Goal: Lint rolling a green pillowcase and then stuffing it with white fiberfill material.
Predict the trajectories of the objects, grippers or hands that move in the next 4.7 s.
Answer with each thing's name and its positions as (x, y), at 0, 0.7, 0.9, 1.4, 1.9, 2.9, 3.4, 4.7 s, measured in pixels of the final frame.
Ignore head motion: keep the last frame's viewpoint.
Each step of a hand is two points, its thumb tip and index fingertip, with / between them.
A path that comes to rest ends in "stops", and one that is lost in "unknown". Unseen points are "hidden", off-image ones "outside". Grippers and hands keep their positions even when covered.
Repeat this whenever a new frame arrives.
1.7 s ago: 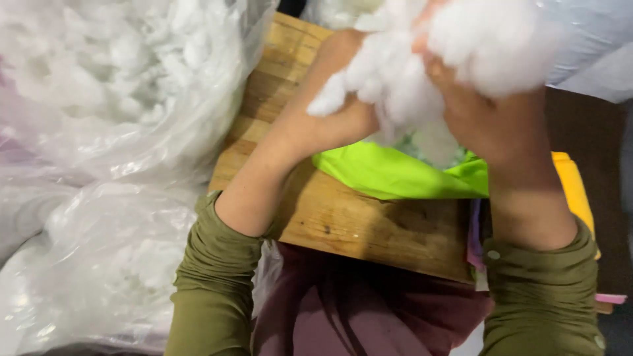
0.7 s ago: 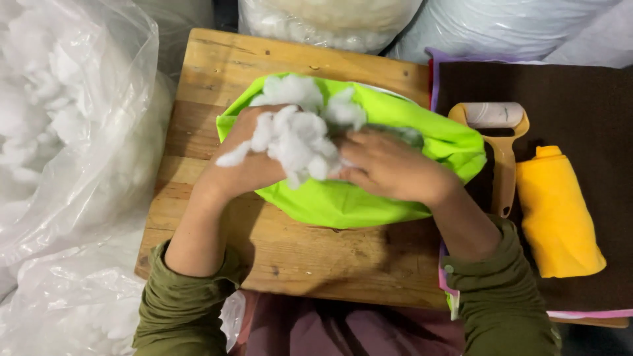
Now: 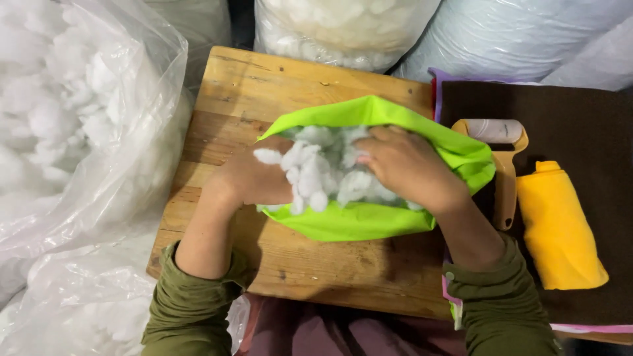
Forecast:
handful of white fiberfill: (318, 170) (346, 147) (342, 165) (316, 142) (345, 146) (348, 165) (363, 154) (353, 147)
left hand: (316, 186)/(305, 178) (355, 154)/(342, 116) (351, 176)/(349, 143) (289, 136)/(285, 136) (337, 148)/(350, 106) (342, 188)/(346, 198) (329, 149)/(347, 127) (348, 194)/(350, 130)
right hand: (361, 162)/(358, 152) (363, 174)/(370, 124) (355, 172)/(352, 160) (395, 147)/(381, 132) (363, 173)/(368, 130) (380, 158)/(382, 130) (402, 143)/(394, 128) (388, 188)/(373, 161)

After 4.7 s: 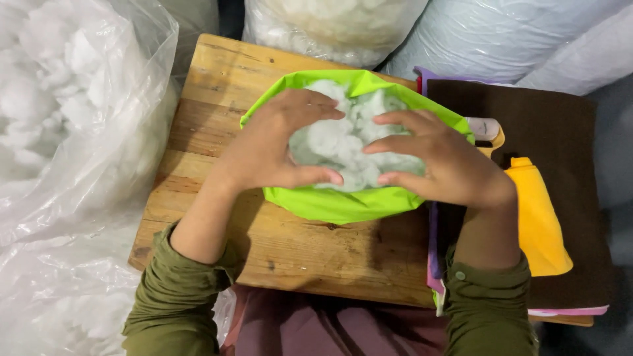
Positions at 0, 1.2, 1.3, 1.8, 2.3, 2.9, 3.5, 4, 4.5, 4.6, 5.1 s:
green pillowcase: (351, 147) (351, 147) (351, 147) (357, 154) (363, 157) (354, 169) (360, 166) (368, 137) (353, 111) (349, 118) (349, 128)
handful of white fiberfill: (348, 138) (338, 140) (336, 144) (339, 140) (355, 145) hidden hidden hidden hidden hidden hidden
left hand: (343, 184)/(344, 122) (303, 121)/(295, 107) (277, 132)/(259, 94) (277, 132)/(282, 93) (275, 123)/(300, 94) (279, 143)/(276, 76) (265, 138)/(285, 157) (211, 105)/(237, 83) (224, 91)/(219, 86) (233, 103)/(219, 93) (205, 78)/(211, 101)
right hand: (380, 180)/(365, 153) (370, 183)/(357, 175) (347, 195)/(338, 189) (369, 175)/(361, 144) (319, 176)/(318, 174) (495, 155)/(487, 145) (445, 151)/(422, 153) (500, 128)/(473, 120) (510, 139)/(506, 124) (464, 167)/(470, 138) (496, 110)/(485, 125)

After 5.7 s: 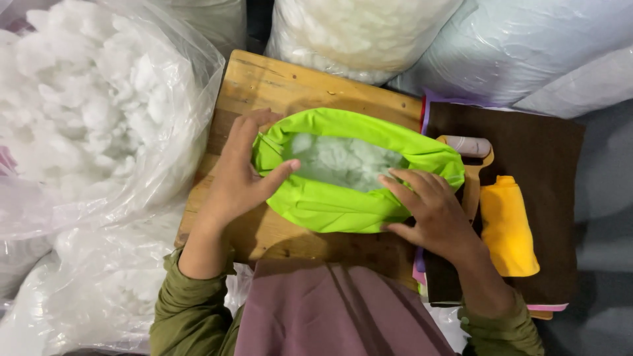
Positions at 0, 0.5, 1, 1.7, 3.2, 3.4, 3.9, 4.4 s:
green pillowcase: (354, 171) (355, 173) (354, 176) (353, 168) (340, 172) stops
left hand: (289, 159)/(279, 124) (261, 168)/(280, 142) (274, 191)/(284, 138) (296, 178)/(303, 126) (328, 200)/(334, 194) (317, 190)/(323, 185) (75, 182)/(66, 163) (102, 132)/(69, 98)
right hand: (389, 220)/(387, 179) (424, 226)/(415, 216) (391, 221)/(387, 143) (338, 186)/(330, 150) (365, 188)/(367, 146) (372, 198)/(365, 173) (250, 258)/(235, 239) (147, 154)/(92, 101)

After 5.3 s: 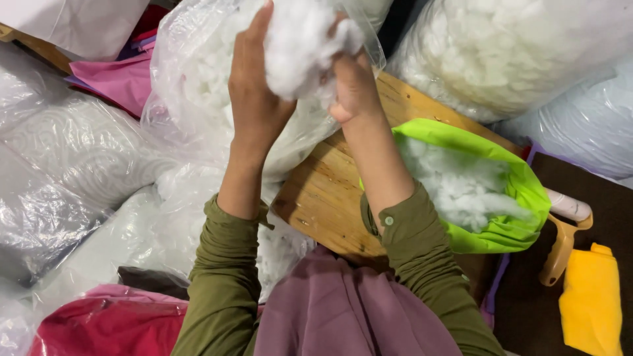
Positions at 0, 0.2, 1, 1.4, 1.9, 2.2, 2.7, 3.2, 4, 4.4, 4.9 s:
handful of white fiberfill: (302, 44) (314, 42) (405, 30) (514, 169) (471, 167) (474, 151) (494, 172) (451, 139) (470, 161) (477, 174) (471, 188)
left hand: (290, 71)/(262, 12) (287, 69)/outside (228, 95)/(237, 47) (518, 215)/(537, 107) (477, 163)/(482, 146) (495, 151)/(499, 139) (511, 171)/(532, 152) (474, 127)/(465, 128) (450, 146)/(487, 134) (459, 169)/(506, 146) (442, 175)/(483, 166)
right hand: (312, 57)/(324, 44) (326, 49)/(336, 35) (381, 50)/(388, 34) (495, 170)/(503, 155) (502, 190)/(509, 169) (498, 184)/(496, 177) (483, 197)/(511, 175) (424, 197)/(420, 176) (521, 199)/(513, 195) (477, 180)/(486, 168) (462, 195)/(459, 183)

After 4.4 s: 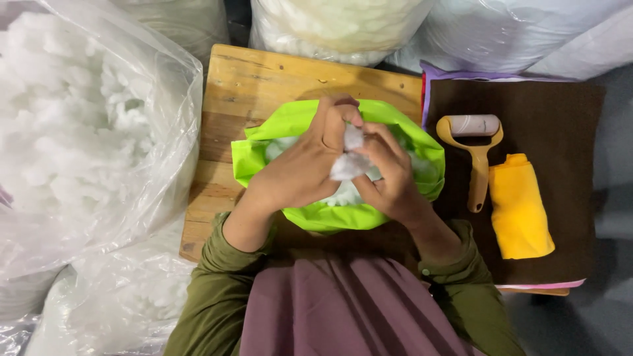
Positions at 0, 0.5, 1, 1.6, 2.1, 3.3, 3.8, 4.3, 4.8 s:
green pillowcase: (339, 165) (339, 165) (339, 165) (350, 159) (348, 146) (387, 97) (348, 176) (345, 164) (342, 156)
left hand: (329, 161)/(358, 124) (324, 164)/(355, 144) (306, 164)/(312, 126) (279, 157)/(269, 113) (224, 136)/(273, 143) (150, 124)/(178, 89) (280, 247)/(276, 210) (349, 165)/(348, 112) (349, 152)/(353, 116)
right hand: (354, 162)/(356, 148) (356, 172)/(350, 160) (386, 156)/(375, 137) (454, 140)/(449, 128) (454, 144)/(426, 139) (609, 140)/(606, 117) (421, 241)/(417, 223) (349, 145)/(349, 110) (344, 147)/(341, 116)

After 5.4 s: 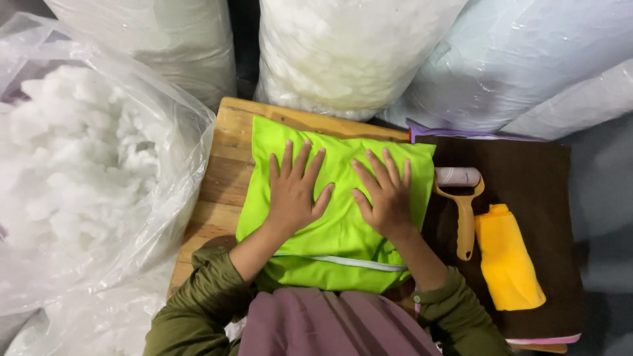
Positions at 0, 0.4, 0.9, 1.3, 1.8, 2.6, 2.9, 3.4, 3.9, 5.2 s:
green pillowcase: (336, 208) (338, 207) (333, 213) (334, 208) (335, 209) (372, 188) (382, 224) (348, 218) (339, 208) (337, 207)
left hand: (333, 188)/(323, 151) (306, 165)/(295, 133) (330, 179)/(303, 138) (338, 191)/(321, 143) (332, 187)/(329, 153) (308, 288)/(366, 239) (259, 224)/(281, 225) (367, 218)/(367, 174) (343, 187)/(337, 150) (297, 151)/(274, 119)
right hand: (353, 192)/(354, 165) (392, 179)/(392, 163) (369, 181)/(375, 157) (354, 206)/(363, 168) (398, 221)/(419, 192) (317, 311)/(336, 311) (273, 275)/(265, 249) (355, 222)/(374, 185) (355, 180)/(360, 151) (391, 166)/(407, 139)

